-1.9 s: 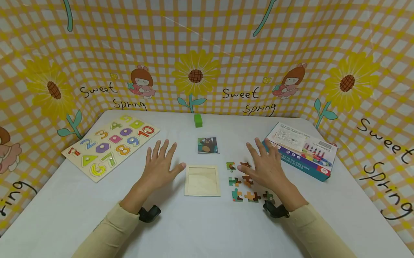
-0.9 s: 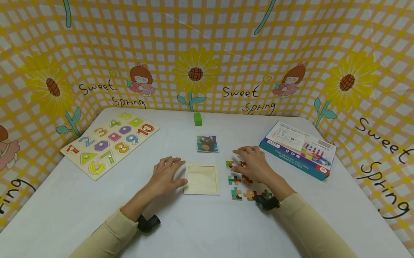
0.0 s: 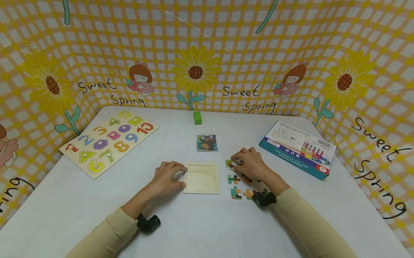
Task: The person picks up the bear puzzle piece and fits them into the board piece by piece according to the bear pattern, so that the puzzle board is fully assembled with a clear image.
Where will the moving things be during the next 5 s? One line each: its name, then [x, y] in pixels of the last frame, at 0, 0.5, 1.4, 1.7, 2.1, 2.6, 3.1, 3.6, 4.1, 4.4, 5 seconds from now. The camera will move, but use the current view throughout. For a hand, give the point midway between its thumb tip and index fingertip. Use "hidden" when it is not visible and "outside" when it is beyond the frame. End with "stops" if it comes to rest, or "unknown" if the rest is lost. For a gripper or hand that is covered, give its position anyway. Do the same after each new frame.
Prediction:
lime green corner puzzle piece: [230, 164] [230, 164] [230, 164] [230, 165] [229, 165] [227, 163] [215, 164] [203, 167] [198, 168] stops
right hand: [242, 163] [242, 163] [242, 164] [241, 164] [241, 166] [240, 163] [229, 164] [217, 167] [211, 168] stops

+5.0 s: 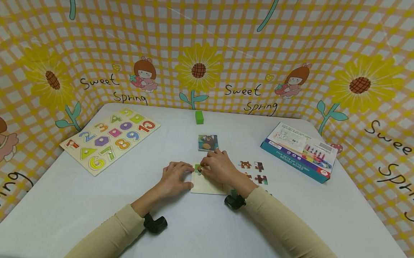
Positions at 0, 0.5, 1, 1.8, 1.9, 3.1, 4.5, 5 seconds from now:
bear face puzzle piece: [245, 165] [245, 165] [245, 165] [245, 164] [245, 164] [245, 164] [221, 164] [212, 166]
right hand: [212, 168] [213, 168] [228, 163] [255, 163] [255, 163] [257, 163] [234, 164] [225, 166]

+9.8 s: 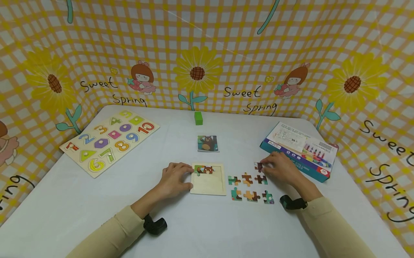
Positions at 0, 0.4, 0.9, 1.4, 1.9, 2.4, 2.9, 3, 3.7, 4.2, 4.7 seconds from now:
dark purple corner puzzle piece: [259, 166] [257, 166] [243, 165] [228, 167] [219, 168] [217, 169] stops
left hand: [205, 177] [205, 177] [205, 177] [205, 177] [204, 177] [204, 177] [206, 176] [208, 173] [224, 169] stops
right hand: [272, 165] [269, 165] [256, 164] [241, 166] [232, 168] stops

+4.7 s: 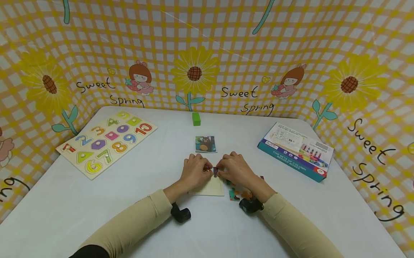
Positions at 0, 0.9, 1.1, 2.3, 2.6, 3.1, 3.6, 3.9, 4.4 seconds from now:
teal and orange edge puzzle piece: [230, 183] [230, 183] [230, 183] [230, 183] [232, 181] [232, 181] [231, 179] [223, 179] [206, 179]
left hand: [222, 169] [211, 172] [205, 177] stops
right hand: [228, 170] [228, 171] [228, 171] [241, 175] [244, 179] [244, 180] [243, 180] [236, 178] [219, 177]

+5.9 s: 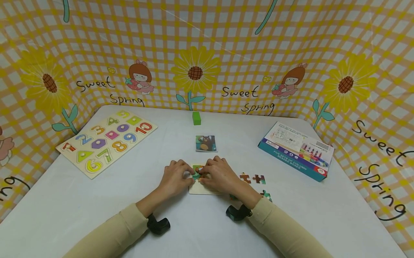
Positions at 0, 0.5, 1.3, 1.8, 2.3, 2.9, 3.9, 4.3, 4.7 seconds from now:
brown bear belly puzzle piece: [245, 178] [245, 178] [245, 178] [245, 178] [245, 178] [245, 178] [223, 175] [211, 176] [207, 175]
right hand: [211, 176] [211, 177] [233, 171] [253, 175] [258, 178] [258, 179] [236, 175] [226, 176] [221, 176]

